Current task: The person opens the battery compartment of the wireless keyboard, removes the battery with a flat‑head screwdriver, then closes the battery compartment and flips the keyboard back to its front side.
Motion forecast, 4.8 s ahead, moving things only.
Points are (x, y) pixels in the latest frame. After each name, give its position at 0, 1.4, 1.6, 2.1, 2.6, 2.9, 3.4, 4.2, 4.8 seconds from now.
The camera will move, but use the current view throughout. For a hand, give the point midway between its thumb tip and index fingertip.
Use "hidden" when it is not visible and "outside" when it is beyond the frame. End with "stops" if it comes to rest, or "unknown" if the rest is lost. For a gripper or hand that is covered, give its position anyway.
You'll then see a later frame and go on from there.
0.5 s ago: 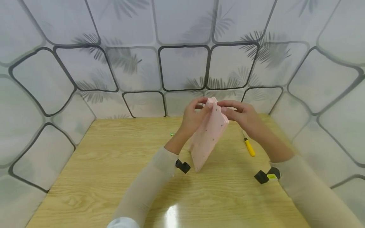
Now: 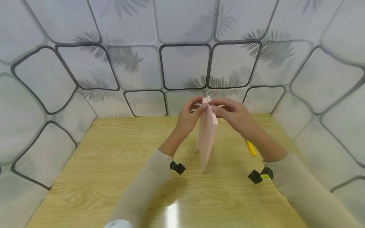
pink wireless keyboard with white keys: (207, 135) (181, 140) (179, 141) (174, 148) (172, 154) (174, 157) (182, 156) (191, 153) (193, 153)
left hand: (205, 102) (165, 110) (159, 113) (147, 126) (142, 138) (143, 143) (152, 146) (162, 144) (163, 144)
right hand: (211, 106) (185, 137) (186, 142) (195, 151) (202, 152) (204, 153) (211, 148) (218, 144) (219, 144)

